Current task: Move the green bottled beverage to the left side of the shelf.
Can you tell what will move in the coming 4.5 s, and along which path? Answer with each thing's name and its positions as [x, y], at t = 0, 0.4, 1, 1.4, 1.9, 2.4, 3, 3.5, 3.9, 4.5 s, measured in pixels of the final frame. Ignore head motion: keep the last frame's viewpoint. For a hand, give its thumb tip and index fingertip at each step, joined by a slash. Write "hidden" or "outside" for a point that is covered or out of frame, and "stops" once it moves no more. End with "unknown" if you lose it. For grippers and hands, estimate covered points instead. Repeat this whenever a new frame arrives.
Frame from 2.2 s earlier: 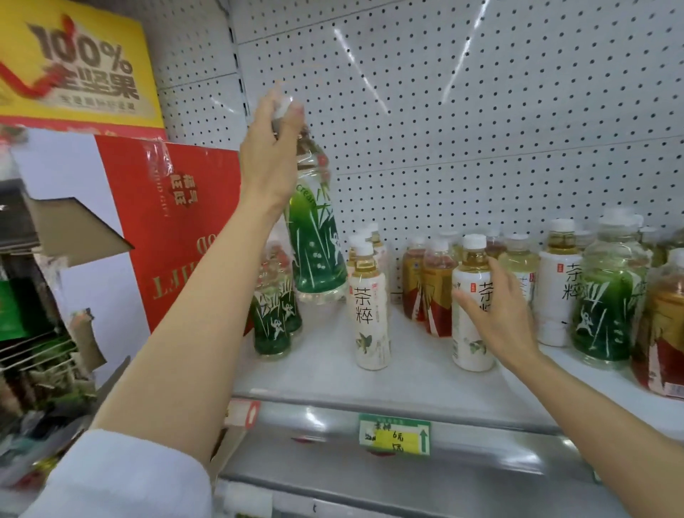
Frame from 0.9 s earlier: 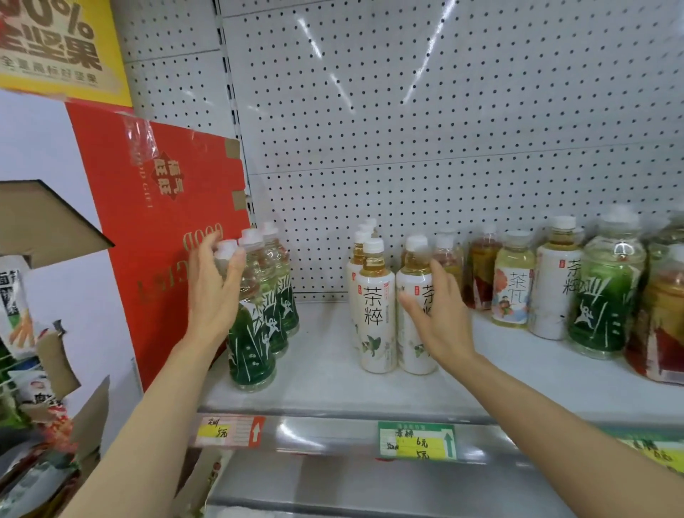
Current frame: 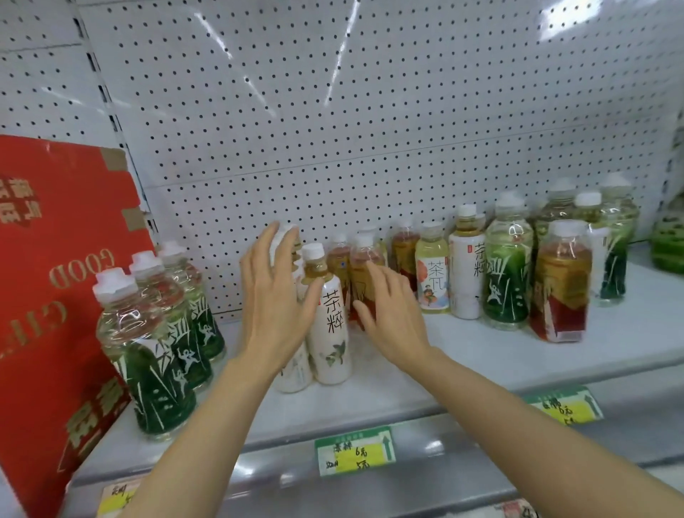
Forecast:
green bamboo-label bottle: [508, 265] [508, 265] [508, 265] [508, 265] [508, 265] [508, 265] [508, 265] [516, 194] [565, 135] [572, 232]
green bamboo-label bottle: [616, 244] [616, 244] [616, 244] [616, 244] [616, 244] [616, 244] [616, 244] [616, 244] [623, 241] outside
brown bottle with gold-red label: [366, 272] [376, 284] [428, 294] [463, 302] [535, 288] [509, 297] [493, 304] stops
brown bottle with gold-red label: [340, 267] [340, 267] [357, 283] [360, 292] [451, 285] [450, 303] stops
left hand: [318, 277]/[292, 230] [352, 232]/[343, 207] [356, 250]/[329, 240] [361, 251]/[324, 226] [462, 243]/[420, 217] [467, 271]/[425, 242] [519, 196]/[483, 181] [517, 120]/[494, 124] [550, 18]/[526, 42] [541, 91]/[504, 109]
right hand: [358, 296]/[372, 260] [356, 288]/[379, 238] [407, 304]/[423, 258] [446, 308]/[462, 260] [525, 287]/[531, 245] [504, 295]/[508, 250] [560, 179]/[570, 144] [618, 192]/[637, 174] [592, 228]/[624, 188] outside

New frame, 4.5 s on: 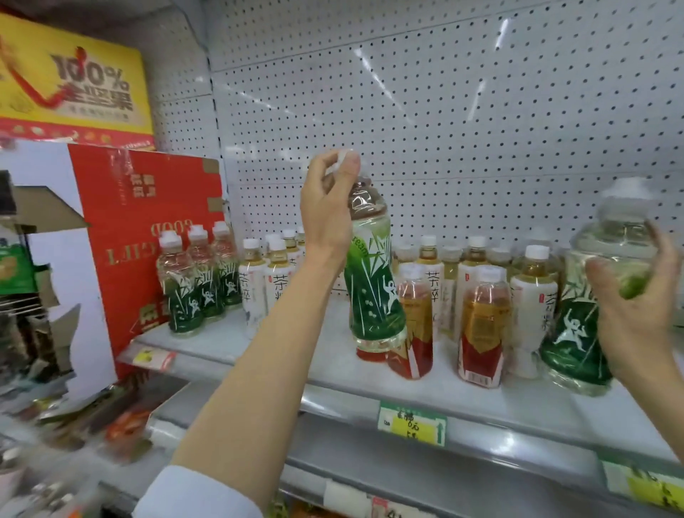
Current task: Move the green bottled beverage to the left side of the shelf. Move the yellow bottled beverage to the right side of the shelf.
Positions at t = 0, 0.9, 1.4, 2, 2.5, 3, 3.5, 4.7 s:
green bamboo-label bottle: [180, 286] [180, 286] [180, 286] [180, 286] [180, 286] [161, 274] [156, 262] hidden
green bamboo-label bottle: [371, 262] [116, 326] [114, 310] [145, 287] [186, 281] [213, 285] [219, 286] [219, 286]
green bamboo-label bottle: [598, 294] [207, 312] [201, 282] [220, 268] [221, 258] [222, 247] stops
yellow grapefruit tea bottle: [358, 271] [358, 271] [358, 271] [358, 271] [358, 271] [358, 271] [358, 271] [370, 282]
left hand: [354, 157]/[352, 165] [124, 248]/[136, 245] [105, 236]/[118, 234] [149, 230]/[157, 224] [174, 226]/[181, 216] [190, 280]/[161, 251] [198, 279]/[170, 251] [377, 276]/[363, 267]
right hand: [590, 251]/[652, 216] [200, 288]/[230, 257] [189, 269]/[219, 243] [213, 263]/[244, 242] [177, 306]/[217, 276] [193, 304]/[220, 280] [208, 323]/[220, 301] [390, 236]/[394, 222]

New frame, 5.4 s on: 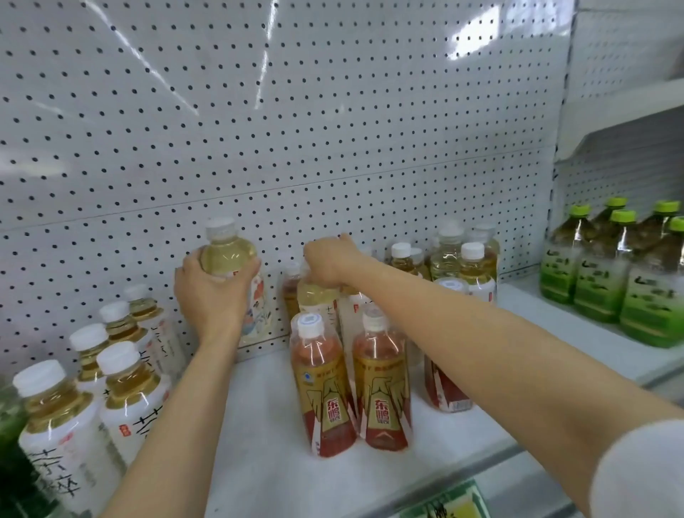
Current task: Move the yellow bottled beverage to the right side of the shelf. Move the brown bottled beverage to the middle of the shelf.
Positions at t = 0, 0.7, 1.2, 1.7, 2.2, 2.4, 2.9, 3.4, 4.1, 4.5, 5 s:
brown bottle with gold-red label: hidden hidden hidden hidden hidden hidden [469, 271] [463, 271] [486, 104] [491, 246] [392, 417]
brown bottle with gold-red label: hidden hidden hidden [492, 261] [492, 261] [492, 261] [492, 261] [497, 261] [590, 143] [624, 236] [558, 377]
yellow grapefruit tea bottle: [235, 283] [302, 233] [481, 298] [554, 319] [550, 318] [572, 321] [565, 314] stops
yellow grapefruit tea bottle: [317, 297] [410, 216] [561, 280] [600, 304] [587, 310] [593, 310] [591, 302] stops
left hand: [260, 254]/[213, 247] [337, 166]/[278, 166] [525, 259]/[459, 241] [587, 298]/[532, 279] [590, 308]/[533, 279] [584, 271]/[531, 248] [461, 218]/[443, 212] [455, 255]/[430, 241] [444, 6]/[430, 28] [458, 102]/[425, 139] [349, 283]/[337, 293]
right hand: [308, 268]/[315, 263] [418, 111]/[417, 103] [575, 204]/[565, 192] [606, 252]/[593, 238] [602, 258]/[580, 250] [618, 236]/[584, 238] [488, 243]/[472, 223] [492, 233]/[482, 219] [603, 57]/[597, 57] [622, 126]/[604, 137] [536, 269]/[509, 265]

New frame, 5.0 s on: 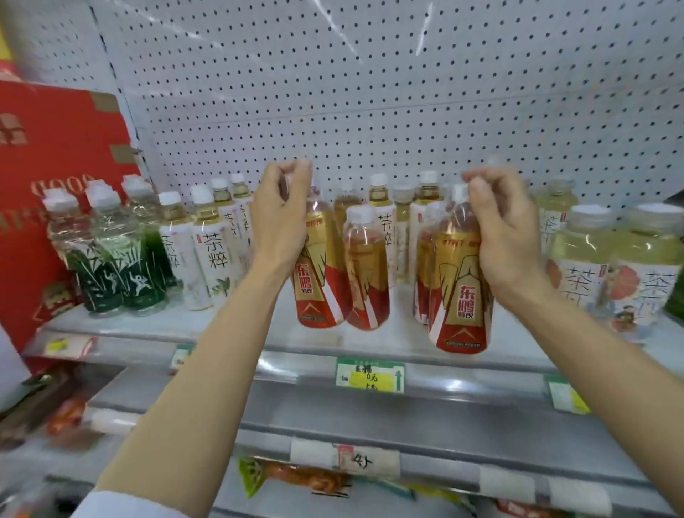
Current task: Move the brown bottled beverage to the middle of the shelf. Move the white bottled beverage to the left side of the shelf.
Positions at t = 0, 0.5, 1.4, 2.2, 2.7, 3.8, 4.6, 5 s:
white-label tea bottle: [381, 219] [381, 219] [381, 219] [370, 202] [310, 93] [299, 228] [292, 200] [289, 185]
white-label tea bottle: [426, 203] [426, 203] [426, 203] [426, 203] [423, 218] [297, 134] [282, 234] [283, 239]
brown bottle with gold-red label: [318, 262] [306, 271] [328, 265] stops
brown bottle with gold-red label: [462, 276] [382, 290] [368, 277] [371, 271] stops
left hand: [308, 158]/[309, 171] [303, 205]/[308, 208] [334, 206]/[339, 207] [387, 189]/[380, 188] outside [303, 174]/[314, 182] [293, 261]/[265, 227] [260, 271]/[234, 230]
right hand: [468, 174]/[460, 174] [397, 218]/[390, 212] [375, 218]/[379, 205] [436, 161]/[440, 145] [418, 188]/[429, 180] [284, 27]/[280, 25] [271, 181]/[272, 178] [275, 196]/[286, 178]

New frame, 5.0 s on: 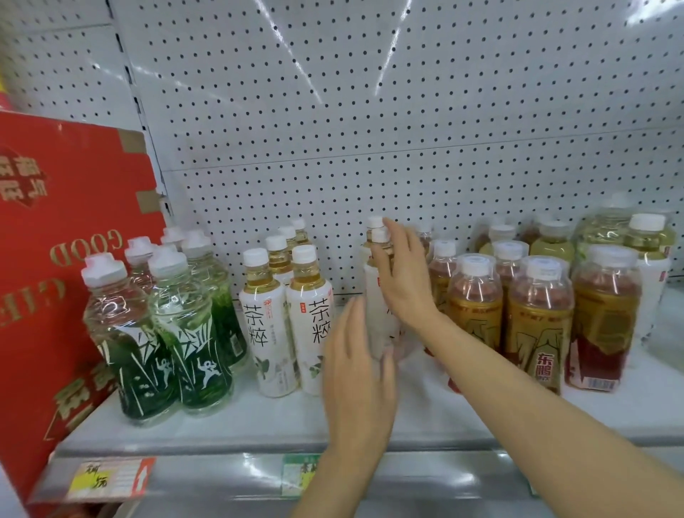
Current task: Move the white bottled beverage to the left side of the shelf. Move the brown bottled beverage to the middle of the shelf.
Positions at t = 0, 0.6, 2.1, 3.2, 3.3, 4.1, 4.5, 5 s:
white-label tea bottle: [311, 320] [344, 322] [384, 310] [381, 302] [386, 308] stops
white-label tea bottle: [267, 326] [299, 318] [328, 309] [329, 291] [334, 294] stops
white-label tea bottle: [381, 294] [396, 270] stops
white-label tea bottle: [648, 278] [648, 278] [648, 278] [648, 278] [648, 278] [635, 297] [661, 251] [680, 122]
white-label tea bottle: [279, 262] [279, 262] [299, 280] [324, 238] [324, 238] [324, 238] [324, 238] hidden
left hand: [388, 342]/[353, 293] [321, 350]/[289, 308] [272, 260]/[285, 263] [368, 302]/[313, 256] [379, 309]/[318, 265] [656, 246]/[603, 239] [666, 184]/[638, 190] outside/[650, 31]
right hand: [377, 245]/[383, 223] [330, 347]/[363, 279] [367, 336]/[409, 273] [385, 348]/[403, 293] [404, 350]/[406, 315] outside outside [672, 344]/[676, 320]

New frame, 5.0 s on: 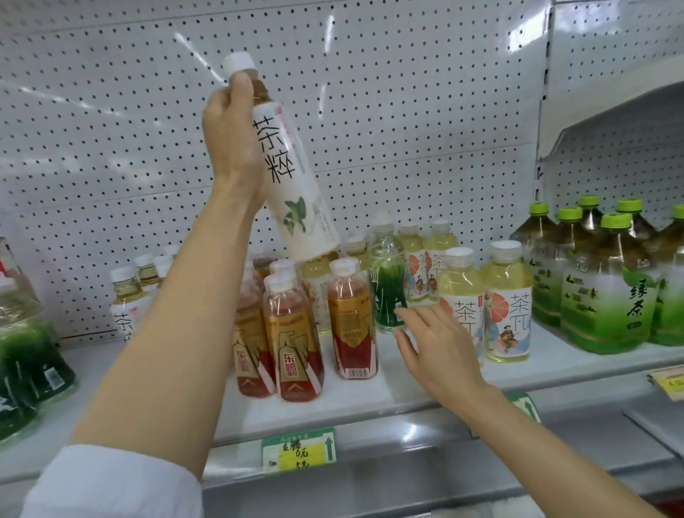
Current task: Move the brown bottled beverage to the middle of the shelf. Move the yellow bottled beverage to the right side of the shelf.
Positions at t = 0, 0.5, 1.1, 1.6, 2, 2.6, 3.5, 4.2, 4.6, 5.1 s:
white-label tea bottle: [286, 171] [101, 300] [95, 364] [109, 352] [109, 352] [109, 352] [109, 352] hidden hidden hidden
brown bottle with gold-red label: [352, 320] [352, 320] [348, 328] [342, 332] [342, 330] [303, 344] [294, 349] stops
brown bottle with gold-red label: [251, 342] [251, 342] [251, 342] [251, 342] [244, 322] [233, 305] [249, 321] [249, 321] [249, 321] hidden
brown bottle with gold-red label: [293, 340] [293, 340] [293, 340] [293, 340] [291, 330] [279, 283] [283, 275] [283, 275] [283, 275] hidden
yellow grapefruit tea bottle: [317, 288] [317, 288] [317, 288] [317, 288] [317, 288] [317, 288] [318, 285] [281, 186] [291, 180] [405, 170]
yellow grapefruit tea bottle: [356, 251] [356, 251] [356, 251] [356, 251] [356, 251] [356, 251] [356, 251] [334, 268] [379, 215] [489, 171]
left hand: [251, 85]/[261, 107] [57, 185]/[84, 213] [68, 294]/[97, 300] [102, 305]/[77, 299] [320, 371]/[232, 319] [296, 308]/[260, 262] [321, 265]/[316, 251] [285, 137]/[277, 123] [301, 111]/[298, 97] [416, 106]/[405, 93]
right hand: [398, 333]/[398, 314] [350, 348]/[387, 295] [338, 352]/[359, 319] [331, 360]/[352, 321] [328, 370]/[349, 320] [293, 383]/[304, 330] [355, 290]/[349, 276] [333, 233]/[337, 219] [358, 144]/[368, 133] [483, 88]/[488, 76]

